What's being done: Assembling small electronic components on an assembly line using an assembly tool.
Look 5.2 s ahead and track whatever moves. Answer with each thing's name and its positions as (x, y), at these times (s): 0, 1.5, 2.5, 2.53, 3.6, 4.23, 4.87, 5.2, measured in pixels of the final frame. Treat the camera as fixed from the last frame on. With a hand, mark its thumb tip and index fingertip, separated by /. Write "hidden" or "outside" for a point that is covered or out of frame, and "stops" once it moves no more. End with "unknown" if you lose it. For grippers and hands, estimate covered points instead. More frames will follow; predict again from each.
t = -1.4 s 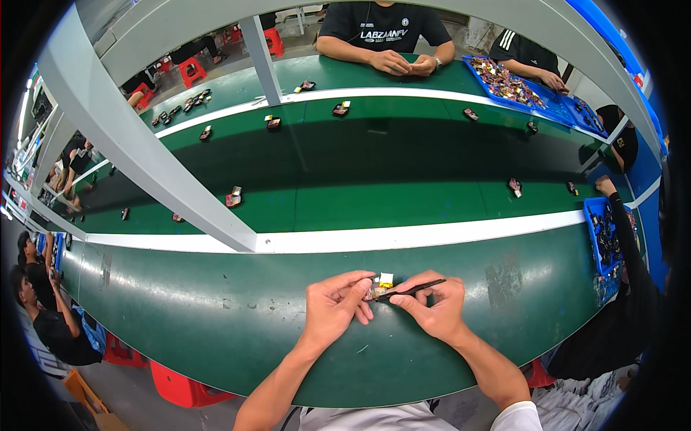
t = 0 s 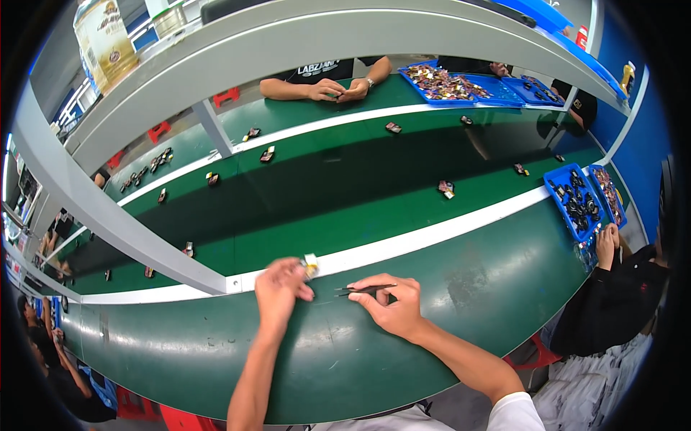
small black electronic module with battery: (308, 267) (247, 242) stops
small black electronic module with battery: (446, 190) (408, 193) (322, 303) (322, 303) (327, 301) stops
left hand: (300, 268)/(301, 264) (388, 190)/(382, 193) (330, 294)/(328, 290) (330, 295)/(328, 290) (332, 297)/(332, 291) (331, 296)/(338, 286) stops
right hand: (354, 293)/(358, 285) (353, 291)/(359, 284) (359, 299)/(363, 292) (359, 299)/(363, 292) (361, 297)/(364, 290) (361, 300)/(366, 294) stops

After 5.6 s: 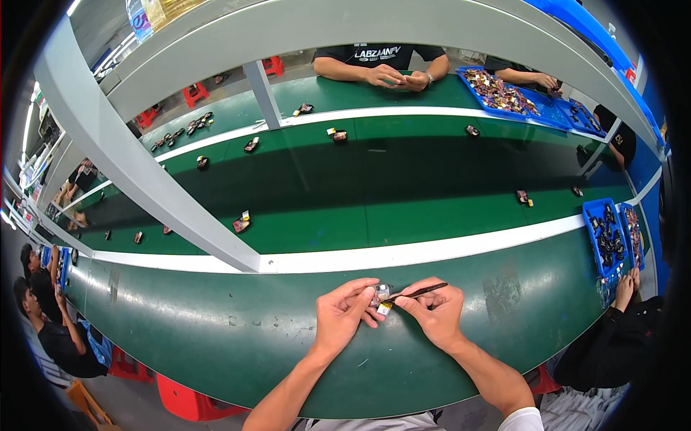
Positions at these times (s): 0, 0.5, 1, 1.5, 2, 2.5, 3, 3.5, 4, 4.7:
black tweezers: (418, 292) (416, 293) (414, 302) (415, 308) (411, 309) (411, 309) (409, 310) (398, 308) (412, 284) (413, 287)
small black electronic module with battery: (381, 297) (382, 300) (379, 299) (378, 298) (379, 299) (381, 300) (379, 301) (372, 294) (334, 261) (287, 217)
small black electronic module with battery: (524, 198) (524, 198) (524, 198) (524, 198) (524, 198) (524, 198) (524, 198) (524, 198) (524, 198) (497, 200)
left hand: (371, 290)/(377, 280) (371, 292)/(378, 283) (369, 289)/(375, 282) (366, 288)/(373, 281) (368, 290)/(375, 282) (370, 291)/(376, 284) (377, 299)/(377, 286) (371, 291)/(372, 282) (330, 182)/(316, 176) (463, 201)/(458, 194)
right hand: (399, 299)/(405, 292) (398, 301)/(403, 293) (396, 305)/(402, 300) (396, 308)/(402, 305) (394, 311)/(399, 306) (394, 310)/(399, 308) (392, 311)/(397, 309) (388, 306)/(391, 303) (401, 285)/(407, 281) (400, 288)/(405, 281)

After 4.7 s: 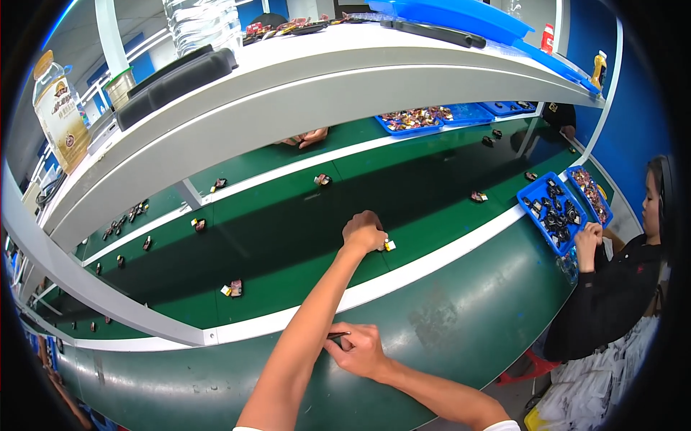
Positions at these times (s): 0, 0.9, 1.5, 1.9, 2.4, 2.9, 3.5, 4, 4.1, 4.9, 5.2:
small black electronic module with battery: (385, 242) (257, 366) (266, 361) (266, 359) (267, 359) (267, 359) (272, 358) (278, 357) (275, 356) (283, 353) (286, 354)
left hand: (383, 236)/(377, 230) (292, 340)/(291, 343) (297, 343)/(296, 344) (294, 343)/(294, 344) (295, 343)/(295, 345) (294, 343)/(293, 344) (296, 346)/(296, 342) (296, 345)/(303, 338) (293, 345)/(303, 338) (295, 345)/(302, 337) (300, 347)/(305, 338)

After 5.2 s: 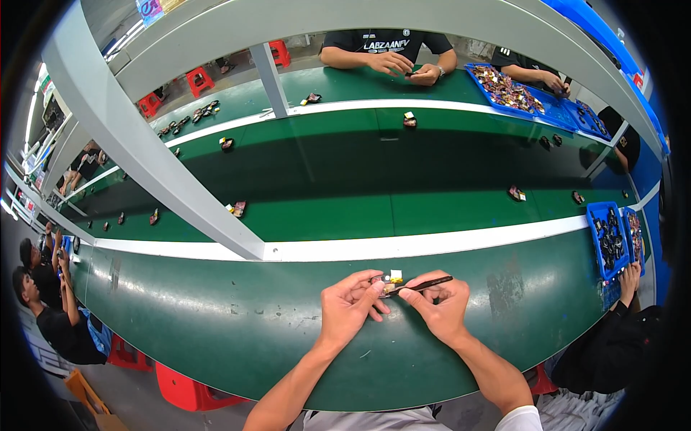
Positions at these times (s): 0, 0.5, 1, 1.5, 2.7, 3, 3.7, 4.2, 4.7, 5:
black tweezers: (421, 287) (418, 290) (418, 294) (412, 309) (406, 292) (404, 300) (408, 286) (420, 278) stops
small black electronic module with battery: (390, 283) (389, 283) (390, 286) (385, 290) (296, 213) stops
small black electronic module with battery: (516, 194) (516, 194) (516, 194) (516, 194) (516, 194) (522, 181) (491, 217) (383, 296) stops
left hand: (378, 282)/(382, 274) (376, 281)/(380, 273) (377, 283)/(381, 274) (382, 287)/(382, 276) (426, 176)/(424, 175) (473, 183)/(470, 182) (397, 214)/(393, 219) (377, 285)/(376, 281) (380, 286)/(379, 280) (382, 288)/(382, 281)
right hand: (404, 290)/(410, 284) (402, 293)/(408, 288) (401, 295)/(406, 291) (398, 303)/(397, 306) (397, 288)/(399, 287) (396, 293)/(396, 287) (398, 288)/(403, 281) (406, 284)/(411, 276) (404, 288)/(410, 280) (406, 288)/(409, 283)

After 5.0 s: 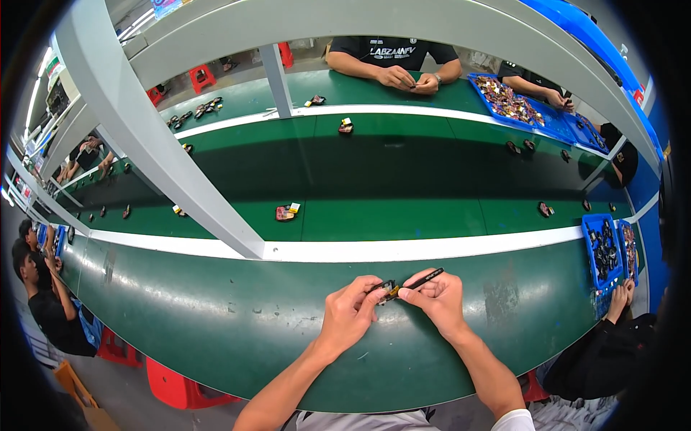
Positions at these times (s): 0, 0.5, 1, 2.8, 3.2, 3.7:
black tweezers: (417, 283) (418, 284) (416, 293) (412, 298) (414, 302) (409, 311)
right hand: (403, 291)/(407, 287) (402, 292)/(406, 287) (402, 295)/(408, 290) (397, 300)/(401, 295) (397, 303)/(400, 300) (399, 306)/(397, 308)

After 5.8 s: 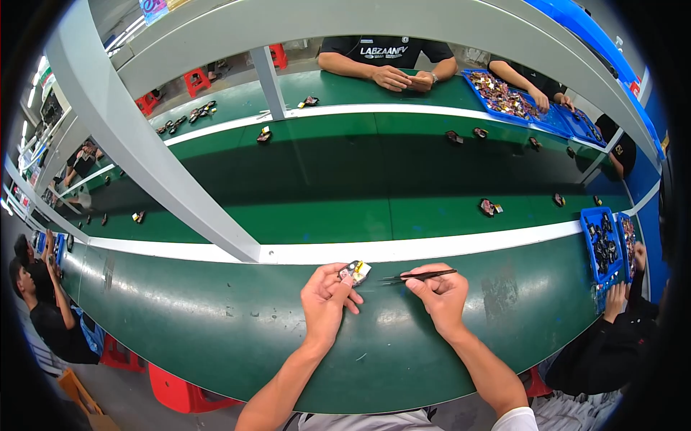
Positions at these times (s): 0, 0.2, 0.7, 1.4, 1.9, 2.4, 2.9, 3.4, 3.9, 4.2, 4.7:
black tweezers: (421, 276) (424, 275) (423, 278) (423, 279) (416, 278) (413, 276) (408, 277) (406, 277) (415, 279) stops
small black electronic module with battery: (353, 274) (352, 273) (354, 273) (354, 273) (338, 262) (308, 194) (288, 198) stops
small black electronic module with battery: (489, 207) (489, 207) (489, 207) (489, 207) (489, 207) (489, 207) (489, 207) (471, 208) (387, 280) (371, 278) (384, 274)
left hand: (351, 279)/(351, 268) (349, 278)/(349, 267) (348, 278)/(348, 266) (349, 278)/(348, 267) (337, 268)/(335, 257) (311, 191)/(309, 191) (428, 193)/(426, 193) (426, 200)/(415, 204) (356, 266)/(355, 269) (361, 270)/(361, 272) (365, 275)/(363, 269)
right hand: (409, 282)/(412, 274) (412, 279)/(415, 271) (411, 282)/(415, 275) (411, 282)/(414, 274) (402, 280)/(405, 277) (402, 278)/(409, 289) (396, 280)/(402, 273) (396, 281)/(401, 273) (403, 285)/(408, 278) stops

